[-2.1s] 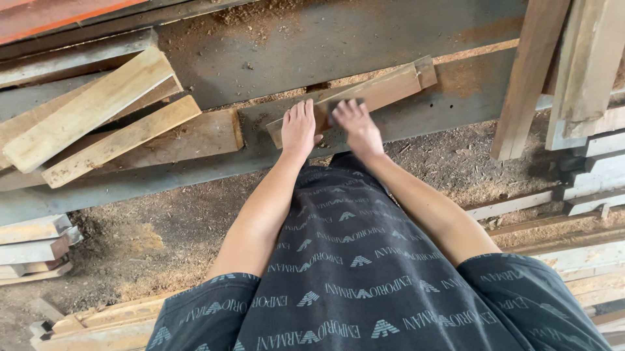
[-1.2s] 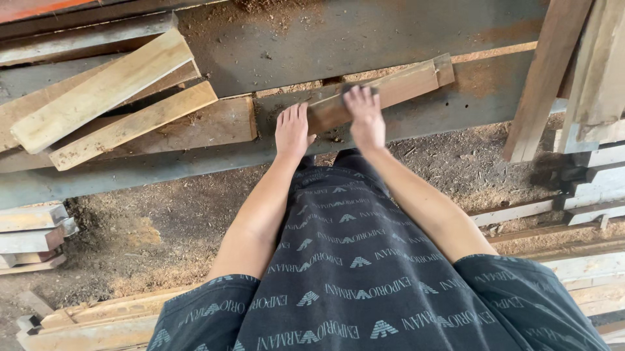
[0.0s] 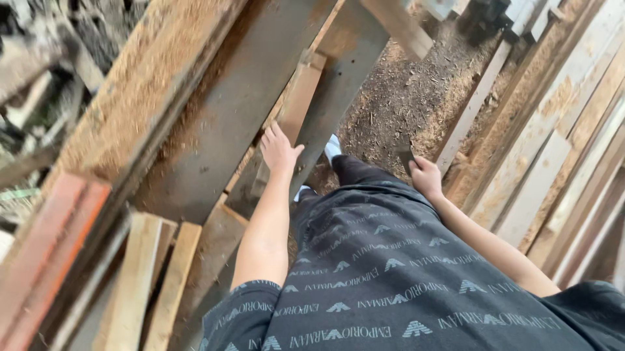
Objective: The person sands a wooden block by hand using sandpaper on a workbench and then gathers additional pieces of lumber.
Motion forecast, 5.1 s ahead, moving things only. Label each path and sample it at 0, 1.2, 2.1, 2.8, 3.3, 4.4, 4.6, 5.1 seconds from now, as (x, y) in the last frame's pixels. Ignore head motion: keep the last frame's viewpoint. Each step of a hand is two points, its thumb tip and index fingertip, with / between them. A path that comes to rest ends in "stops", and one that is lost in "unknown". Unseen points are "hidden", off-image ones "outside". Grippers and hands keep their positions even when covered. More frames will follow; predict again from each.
dark sandpaper piece: (407, 160) (505, 121) (539, 58) (510, 4) outside hidden hidden hidden
brown wooden block with tenon ends: (288, 122) outside outside outside outside outside stops
left hand: (302, 147)/(274, 121) outside/(311, 11) outside outside outside (421, 117)/(410, 128) (439, 180)/(435, 185) (388, 236)/(383, 240)
right hand: (411, 162)/(410, 158) (510, 113)/(507, 112) (544, 49)/(539, 50) (510, 2)/(505, 2) outside (464, 32)/(456, 32) (448, 61)/(441, 60) (363, 154)/(362, 149)

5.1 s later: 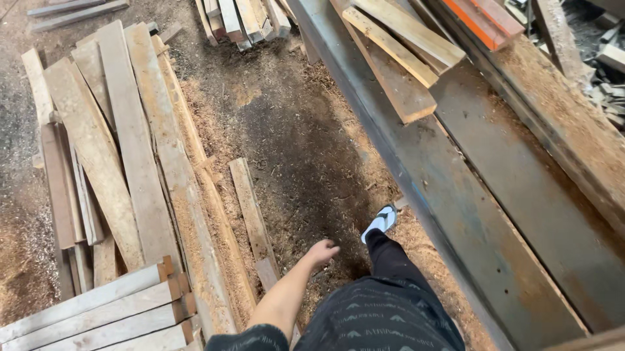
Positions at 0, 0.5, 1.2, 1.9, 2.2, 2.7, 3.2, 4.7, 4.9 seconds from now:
dark sandpaper piece: hidden (406, 111) (409, 175) (393, 193) (391, 198) (381, 198) (360, 198) outside outside
pale flat wooden plank: (410, 31) (410, 31) (403, 54) (420, 61) (418, 59) (405, 54) (396, 52) (421, 203) (431, 230)
left hand: (341, 247)/(334, 241) (331, 93)/(331, 82) (360, 40)/(371, 16) (378, 41)/(400, 18) (378, 39)/(396, 17) (376, 37)/(391, 15) (374, 41)/(396, 27) (395, 212)/(423, 196) (414, 241)/(441, 231)
right hand: (445, 272)/(445, 274) (414, 106)/(413, 109) (414, 175)/(414, 175) (389, 190)/(390, 197) (394, 199)/(388, 202) (385, 200)/(377, 204) (364, 199)/(362, 201) outside outside

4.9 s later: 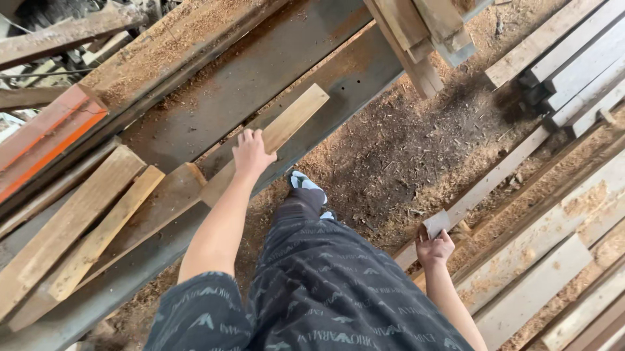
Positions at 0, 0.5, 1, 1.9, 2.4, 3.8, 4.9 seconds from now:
dark sandpaper piece: (436, 224) (431, 166) (354, 86) (329, 117) (332, 114) (338, 106) (338, 107)
pale flat wooden plank: (265, 144) (295, 129) (302, 134) (299, 130) (293, 141) stops
left hand: (275, 156)/(259, 133) (301, 138)/(290, 118) (317, 136)/(307, 113) (316, 133)/(305, 111) (308, 128)/(302, 115) (330, 131)/(314, 114) (328, 133)/(311, 115)
right hand: (446, 224)/(435, 214) (438, 164)/(433, 163) (365, 92)/(358, 86) (346, 121)/(330, 114) (346, 120)/(332, 114) (346, 113)/(332, 106) (347, 118)/(336, 109)

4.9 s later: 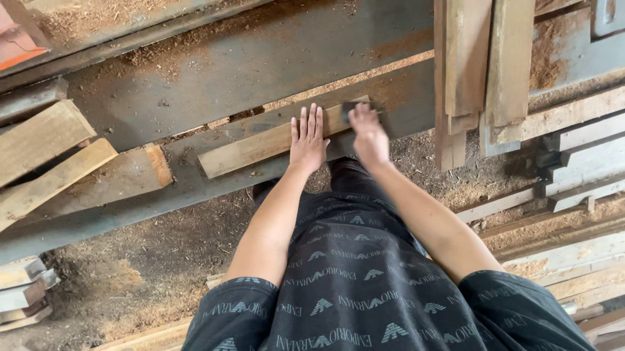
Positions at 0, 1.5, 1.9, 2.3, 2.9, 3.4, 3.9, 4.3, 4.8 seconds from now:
dark sandpaper piece: (357, 110) (353, 113) (356, 107) (352, 110) (334, 120) (326, 126) (311, 134) stops
left hand: (329, 140)/(317, 109) (315, 144)/(300, 113) (313, 144)/(300, 113) (312, 143)/(299, 113) (315, 142)/(299, 111) (314, 143)/(300, 112) (298, 150)/(292, 115) (296, 148)/(292, 114) (291, 151)/(286, 116)
right hand: (362, 129)/(353, 111) (358, 130)/(344, 114) (356, 123)/(343, 106) (356, 126)/(344, 111) (347, 135)/(334, 120) (339, 141)/(327, 124) (326, 150)/(308, 139) (338, 142)/(322, 125) (336, 148)/(318, 135)

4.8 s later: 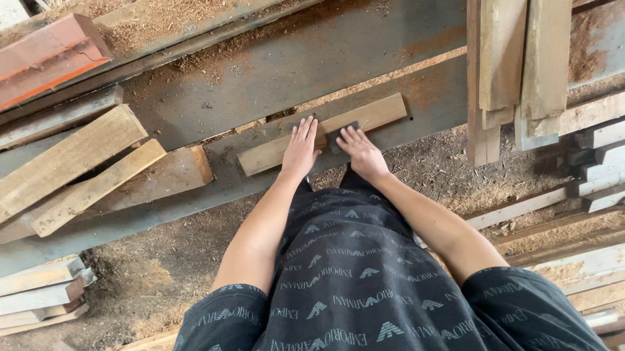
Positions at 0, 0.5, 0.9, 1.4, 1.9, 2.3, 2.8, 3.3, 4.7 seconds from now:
dark sandpaper piece: (343, 137) (334, 138) (355, 117) (363, 113) (357, 119) (371, 107) (366, 109) (360, 122) (347, 117)
right hand: (362, 150)/(345, 137) (347, 154)/(333, 139) (361, 135)/(348, 117) (367, 132)/(356, 114) (366, 136)/(350, 120) (371, 127)/(362, 110) (372, 126)/(361, 109) (367, 138)/(353, 122) (354, 135)/(342, 118)

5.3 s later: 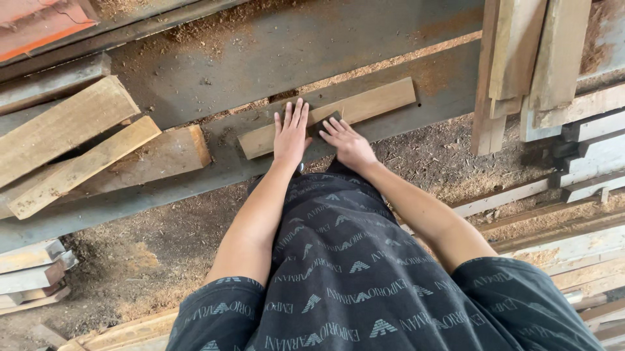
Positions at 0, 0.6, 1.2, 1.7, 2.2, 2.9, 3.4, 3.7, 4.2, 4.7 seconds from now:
dark sandpaper piece: (328, 124) (357, 107) (391, 88) (404, 81) (400, 94) (356, 123) (363, 127) (379, 109) (364, 112) (345, 123)
left hand: (310, 140)/(304, 103) (314, 144)/(303, 105) (310, 143)/(302, 105) (310, 144)/(301, 107) (320, 145)/(313, 106) (332, 133)/(332, 99) (329, 134)/(331, 100) (330, 135)/(331, 100) (331, 135)/(333, 100) (327, 136)/(326, 98)
right hand: (342, 143)/(323, 133) (367, 122)/(352, 107) (390, 107)/(379, 87) (406, 97)/(397, 79) (398, 111)/(389, 94) (369, 138)/(352, 130) (376, 142)/(359, 136) (390, 121)/(375, 113) (384, 121)/(372, 110) (366, 133)/(351, 125)

